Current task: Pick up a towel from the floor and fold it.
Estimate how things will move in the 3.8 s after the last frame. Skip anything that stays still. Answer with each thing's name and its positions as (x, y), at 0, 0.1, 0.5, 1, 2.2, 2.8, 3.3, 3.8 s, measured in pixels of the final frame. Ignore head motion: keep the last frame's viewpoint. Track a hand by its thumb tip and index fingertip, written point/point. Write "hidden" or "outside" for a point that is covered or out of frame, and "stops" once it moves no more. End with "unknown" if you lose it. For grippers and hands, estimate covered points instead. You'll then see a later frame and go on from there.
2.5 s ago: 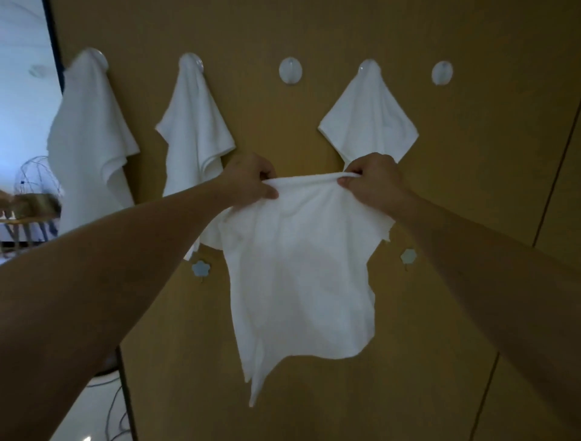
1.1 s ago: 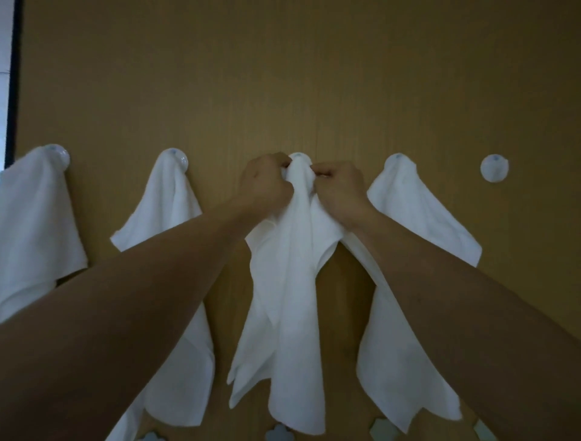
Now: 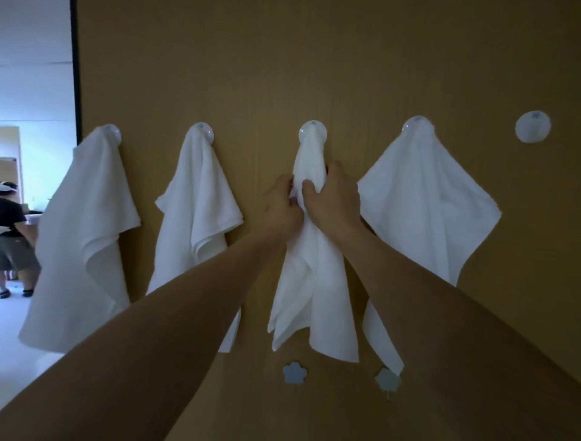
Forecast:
white towel: (313, 259) (315, 260) (303, 236) stops
left hand: (296, 192)/(302, 184) (297, 198)/(296, 182) (256, 234)/(263, 218) outside/(232, 430) outside outside outside outside
right hand: (305, 178)/(321, 168) (300, 187)/(320, 169) (291, 245)/(330, 202) outside/(299, 432) outside outside outside outside

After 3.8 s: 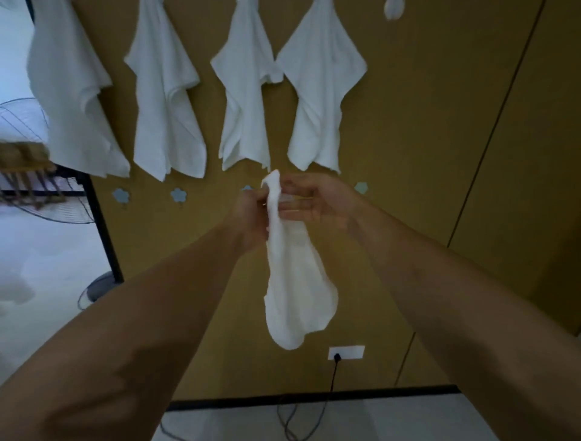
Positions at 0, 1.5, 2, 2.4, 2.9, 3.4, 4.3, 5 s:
white towel: (296, 273) (314, 241) (362, 235) (397, 232) (438, 227) (485, 199) (412, 93) (402, 93)
right hand: (291, 187)/(279, 190) (378, 196)/(368, 202) unknown

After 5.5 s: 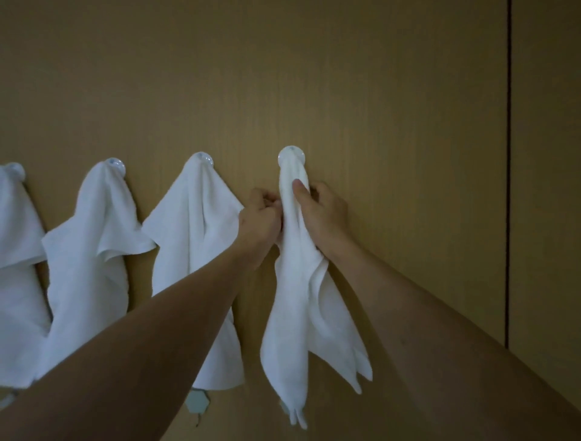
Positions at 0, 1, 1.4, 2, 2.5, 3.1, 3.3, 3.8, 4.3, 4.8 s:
white towel: (302, 296) (129, 324) (129, 324) hidden hidden hidden hidden hidden hidden hidden
left hand: (276, 205)/(280, 200) (265, 267)/(288, 235) unknown
right hand: (297, 184)/(297, 194) (304, 288)/(342, 253) unknown

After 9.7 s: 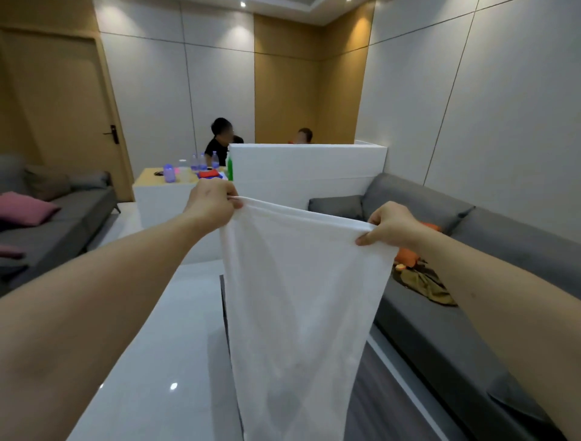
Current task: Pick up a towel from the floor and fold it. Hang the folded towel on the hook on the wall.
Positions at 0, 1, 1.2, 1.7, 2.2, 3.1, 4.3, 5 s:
white towel: (298, 318) (286, 233) (308, 273) (339, 395) (341, 429) (320, 421) (288, 379) hidden
left hand: (239, 198)/(237, 203) (242, 191)/(240, 194) (253, 249)/(252, 254) (285, 405)/(277, 406) (280, 399)/(274, 403) outside (239, 362)/(241, 360) unknown
right hand: (356, 244)/(368, 240) (338, 210)/(337, 209) (355, 260)/(353, 260) (408, 390)/(401, 390) (395, 390)/(393, 392) outside (318, 342)/(314, 342) outside

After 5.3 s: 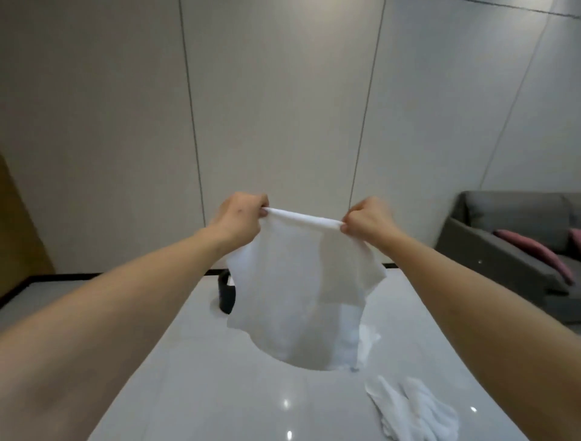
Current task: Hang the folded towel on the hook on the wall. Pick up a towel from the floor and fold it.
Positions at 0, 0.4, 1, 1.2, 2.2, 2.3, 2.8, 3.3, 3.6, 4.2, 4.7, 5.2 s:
white towel: (302, 291) (145, 247) outside outside outside outside outside hidden hidden outside outside hidden
left hand: (257, 210)/(259, 213) (96, 178)/(98, 184) outside outside unknown
right hand: (348, 228)/(343, 227) (187, 190)/(184, 190) outside outside outside outside unknown

